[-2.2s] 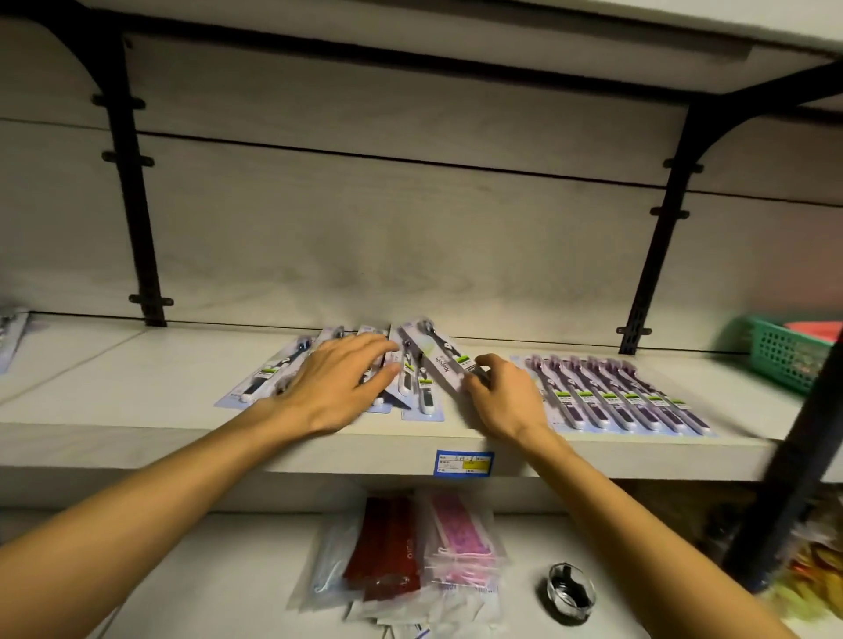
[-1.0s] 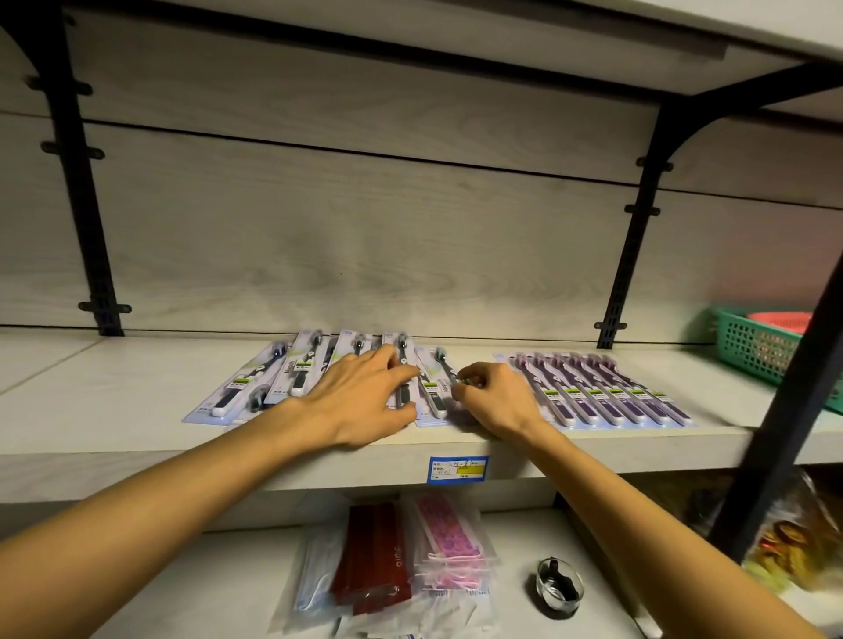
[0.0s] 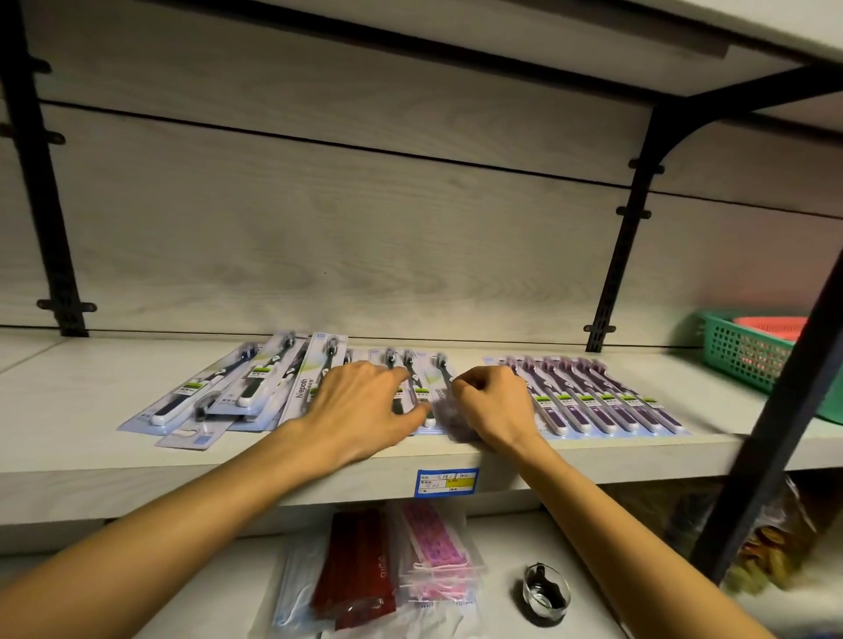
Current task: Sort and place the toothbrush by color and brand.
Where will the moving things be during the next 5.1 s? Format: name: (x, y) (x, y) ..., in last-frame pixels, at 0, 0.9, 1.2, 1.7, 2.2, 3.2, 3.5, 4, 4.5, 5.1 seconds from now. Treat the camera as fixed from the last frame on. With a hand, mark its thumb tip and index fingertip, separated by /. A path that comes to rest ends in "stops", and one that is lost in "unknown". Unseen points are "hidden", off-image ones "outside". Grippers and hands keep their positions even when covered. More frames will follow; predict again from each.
dark green toothbrush pack: (449, 382) (455, 384) (455, 386) (458, 384) (462, 390) (463, 368) (444, 388) stops
dark green toothbrush pack: (418, 386) (421, 385) (419, 388) (423, 384) (444, 396) (443, 371) (424, 398) stops
dark green toothbrush pack: (391, 362) (392, 360) (394, 360) hidden hidden (421, 389) (407, 393) stops
dark green toothbrush pack: (316, 374) (336, 362) (341, 364) (348, 366) (363, 373) (399, 391) (377, 395) stops
dark green toothbrush pack: hidden hidden hidden hidden hidden (346, 358) (348, 353) (354, 389) (351, 395) (370, 405)
dark green toothbrush pack: hidden (304, 382) (304, 382) (304, 382) (304, 382) (304, 382) (317, 374) (336, 361) (335, 372) (349, 395)
left hand: (431, 400)/(405, 378) (441, 407)/(440, 367) (434, 404)/(436, 363) (443, 396)/(442, 354) (445, 389)/(438, 353) (397, 391)/(404, 372) (369, 387)/(370, 360) (375, 398)/(355, 388) (365, 393)/(346, 389) (379, 409)/(370, 392)
right hand: (457, 386)/(454, 403) (464, 380)/(462, 404) (466, 379)/(462, 402) (467, 380)/(465, 407) (459, 377)/(449, 383) (414, 395)/(413, 389) (415, 391)/(421, 375) (397, 407)/(403, 379) (401, 406)/(406, 381) (403, 405)/(413, 381)

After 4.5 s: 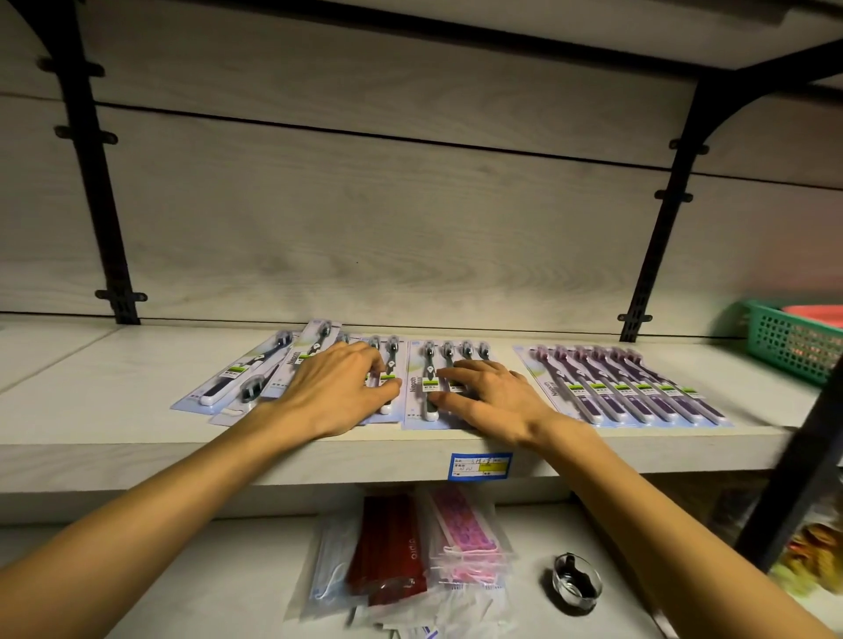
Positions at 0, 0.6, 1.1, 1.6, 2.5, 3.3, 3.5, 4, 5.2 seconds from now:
dark green toothbrush pack: (389, 378) (410, 385) (382, 368) stops
dark green toothbrush pack: (373, 356) (386, 378) (375, 385) stops
dark green toothbrush pack: (310, 352) (310, 352) (303, 344) (318, 362) (349, 387) stops
dark green toothbrush pack: hidden hidden hidden hidden (317, 366) (321, 383) (316, 391) stops
dark green toothbrush pack: (257, 387) (257, 387) hidden hidden hidden hidden (280, 362) (266, 368) (322, 372)
navy blue toothbrush pack: (240, 370) (240, 370) (240, 370) (240, 370) (240, 370) (240, 370) (240, 366) (241, 355) (212, 364)
left hand: (398, 379)/(379, 375) (413, 394)/(403, 378) (384, 373)/(371, 348) (327, 382)/(330, 351) (321, 375)/(324, 348) (311, 358)/(305, 349) (285, 378)/(269, 361) (257, 358)/(247, 361) (206, 372)/(210, 350)
right hand: (435, 391)/(438, 368) (436, 390)/(445, 368) (439, 380)/(451, 353) (362, 400)/(381, 383) (358, 410)/(368, 370) (365, 405)/(373, 370) (353, 403)/(362, 362) (333, 398)/(352, 372) (357, 368)/(378, 357)

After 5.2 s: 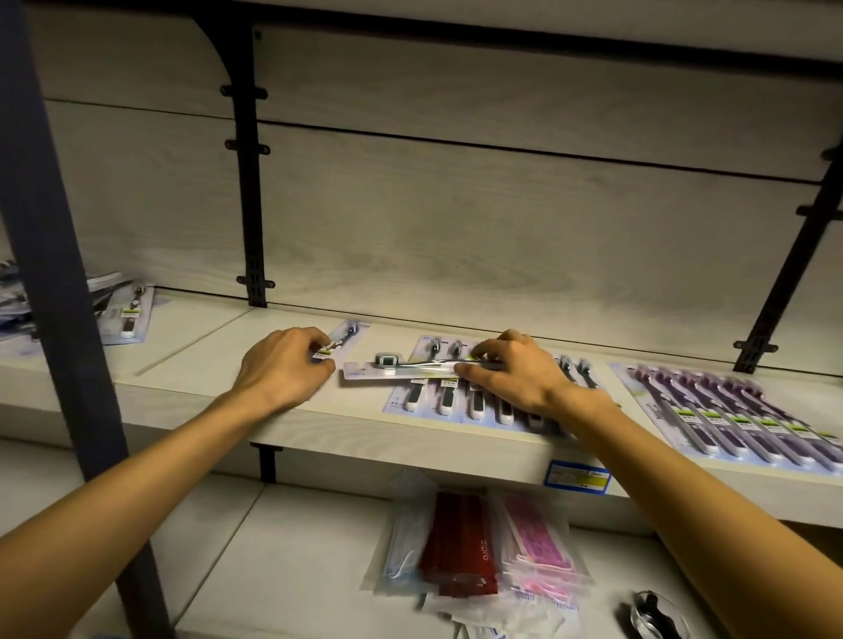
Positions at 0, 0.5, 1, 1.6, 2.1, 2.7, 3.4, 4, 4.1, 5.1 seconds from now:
dark green toothbrush pack: (421, 366) (422, 345) (397, 357) (392, 357) (392, 357) (392, 357) (392, 357) (392, 357) (392, 357) (385, 359)
navy blue toothbrush pack: (329, 348) (326, 352) (313, 340) outside outside outside outside outside outside hidden
left hand: (327, 354)/(329, 336) (335, 359)/(327, 342) (321, 367)/(316, 336) outside outside (11, 287)/(15, 278) outside (266, 405)/(281, 329) (309, 383)/(315, 320) (400, 349)/(396, 337)
right hand: (458, 366)/(474, 358) (433, 347)/(450, 331) (397, 370)/(404, 355) (192, 407)/(217, 368) (150, 336)/(186, 305) (204, 318)/(252, 298) (223, 360)/(279, 328) (367, 400)/(410, 358) (384, 388)/(419, 354) (437, 355)/(446, 370)

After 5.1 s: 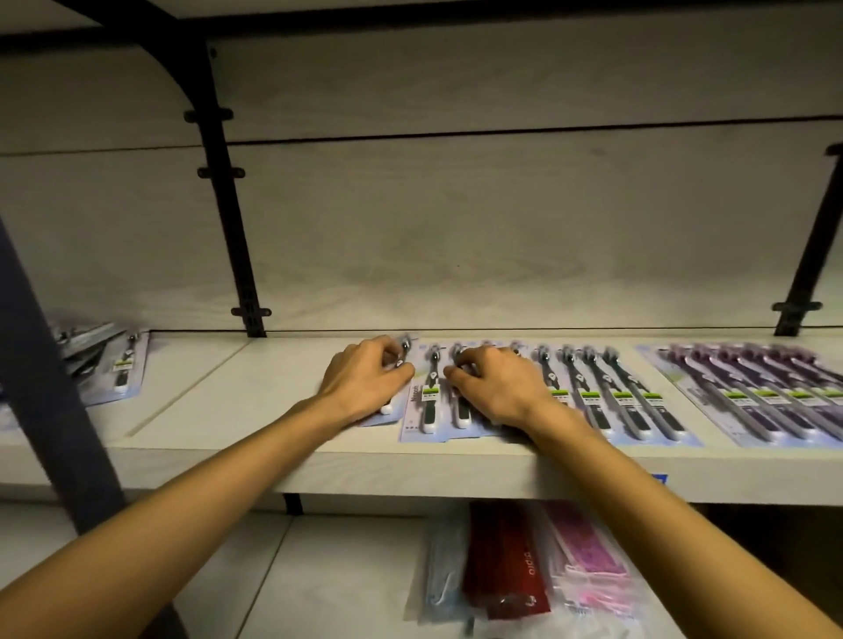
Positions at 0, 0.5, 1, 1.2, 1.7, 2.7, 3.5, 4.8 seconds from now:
dark green toothbrush pack: (643, 394) (625, 382) (608, 369) (610, 370) (610, 372) (679, 372) (687, 373) hidden
dark green toothbrush pack: (616, 394) (599, 380) (582, 366) (583, 366) (582, 367) (649, 370) (657, 370) hidden
dark green toothbrush pack: (587, 393) (572, 379) (557, 366) (557, 366) (557, 369) (627, 378) (633, 376) hidden
dark green toothbrush pack: (555, 385) (583, 370) (543, 391) (539, 389) (540, 391) (611, 393) (613, 392) hidden
dark green toothbrush pack: (516, 352) (516, 352) (516, 352) (516, 352) (514, 392) (584, 392) (589, 392) hidden
dark green toothbrush pack: (504, 388) (504, 388) (504, 388) (485, 389) (485, 391) (554, 390) (561, 391) hidden
dark green toothbrush pack: (461, 390) (461, 390) (460, 388) (458, 389) (459, 391) (528, 390) (535, 391) hidden
dark green toothbrush pack: (431, 390) (431, 390) (436, 372) (434, 371) (433, 375) (503, 374) (507, 376) hidden
dark green toothbrush pack: (394, 378) (428, 372) (413, 377) (409, 377) (406, 379) (480, 380) (486, 382) hidden
left hand: (408, 365)/(403, 351) (482, 395)/(468, 358) (507, 425)/(484, 381) (512, 432)/(481, 382) (513, 473)/(493, 383) (598, 474)/(562, 384) (612, 466)/(567, 382) outside
right hand: (449, 366)/(461, 380) (555, 358)/(573, 338) (541, 377)/(544, 377) (536, 385)/(544, 378) (539, 402)/(546, 371) (621, 401)/(631, 370) (624, 399)/(633, 370) outside

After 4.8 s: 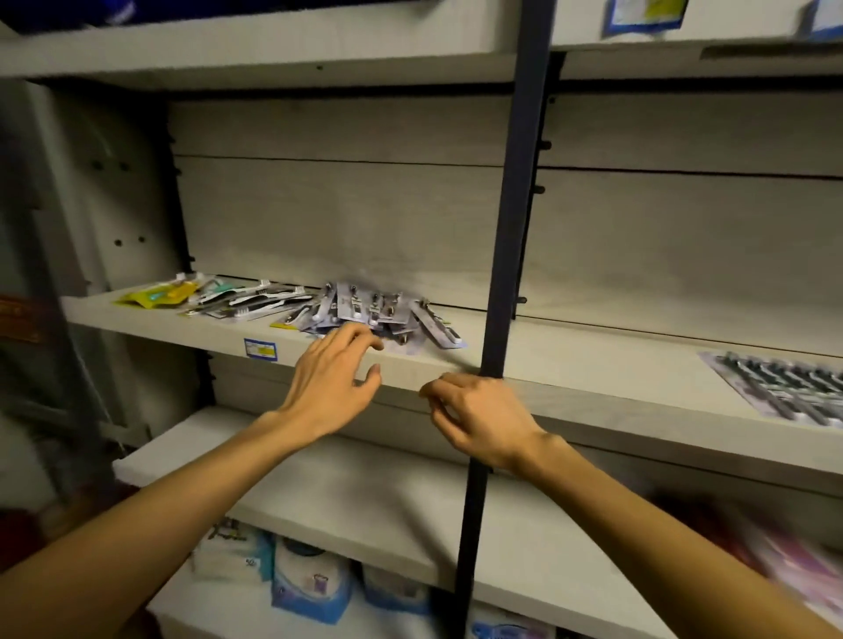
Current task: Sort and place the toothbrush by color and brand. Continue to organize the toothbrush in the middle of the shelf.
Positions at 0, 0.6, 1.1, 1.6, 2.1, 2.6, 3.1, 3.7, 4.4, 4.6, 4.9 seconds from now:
navy blue toothbrush pack: (353, 304) (353, 304) (350, 300) (347, 307) (347, 303) (359, 306) (384, 316) (362, 315) (391, 327) stops
navy blue toothbrush pack: hidden hidden hidden hidden hidden hidden hidden (357, 303) (403, 317) stops
bunch of brown-bristled toothbrush packs: (415, 323) (421, 325) (418, 320) (418, 320) (441, 325) (460, 323) (508, 329) stops
left hand: (376, 368)/(378, 349) (348, 318)/(350, 297) (346, 311)/(356, 293) (356, 318)/(363, 297) (353, 310)/(362, 297) (356, 314)/(364, 297) (373, 317)/(383, 305) (351, 310)/(351, 310) (378, 303)/(374, 304) (378, 297)/(374, 297) (374, 298)/(370, 298)
right hand: (432, 404)/(427, 397) (372, 309)/(377, 299) (390, 316)/(397, 314) (389, 321)/(397, 312) (381, 312)/(386, 299) (407, 325)/(411, 332) (450, 330)/(468, 347) (374, 296)/(393, 311) (406, 302)/(421, 304) (409, 301)/(422, 298) (377, 303)/(381, 297)

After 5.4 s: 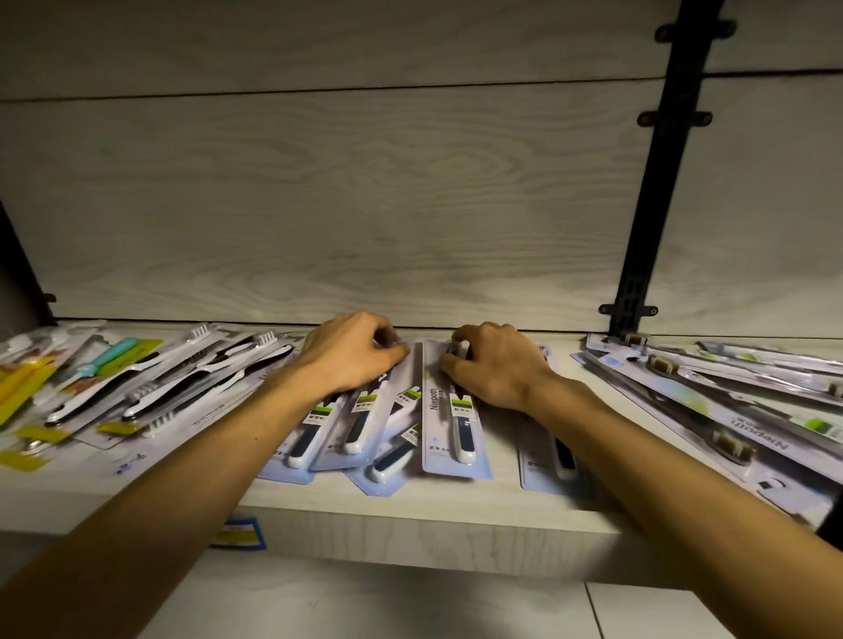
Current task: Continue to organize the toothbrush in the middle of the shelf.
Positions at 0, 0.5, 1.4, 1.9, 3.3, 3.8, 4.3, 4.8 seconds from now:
navy blue toothbrush pack: (458, 408) (448, 405) (404, 397) (398, 395) (409, 406) (403, 407) (402, 411) (415, 409)
navy blue toothbrush pack: (555, 435) (555, 435) (555, 435) (562, 418) (598, 418) (591, 416) (534, 412) (550, 405)
navy blue toothbrush pack: (403, 444) (403, 444) (432, 438) (433, 434) (487, 429) (484, 427) (478, 425) (492, 422)
navy blue toothbrush pack: (365, 404) (361, 412) (339, 414) (343, 418) (443, 419) (435, 422) (439, 415) (451, 415)
navy blue toothbrush pack: (314, 422) (307, 430) (343, 436) stops
left hand: (407, 344)/(393, 343) (421, 343)/(409, 345) (415, 366)/(438, 347) (445, 364)/(454, 352) (451, 364)/(425, 365) (481, 365)/(473, 360) (461, 358)/(460, 328) (499, 356)/(487, 351)
right hand: (443, 353)/(452, 345) (450, 345)/(461, 373) (475, 357)/(490, 367) (467, 353)/(475, 354) (493, 362)/(513, 344) (512, 365)/(515, 364) (504, 343)/(501, 326) (541, 357)/(531, 335)

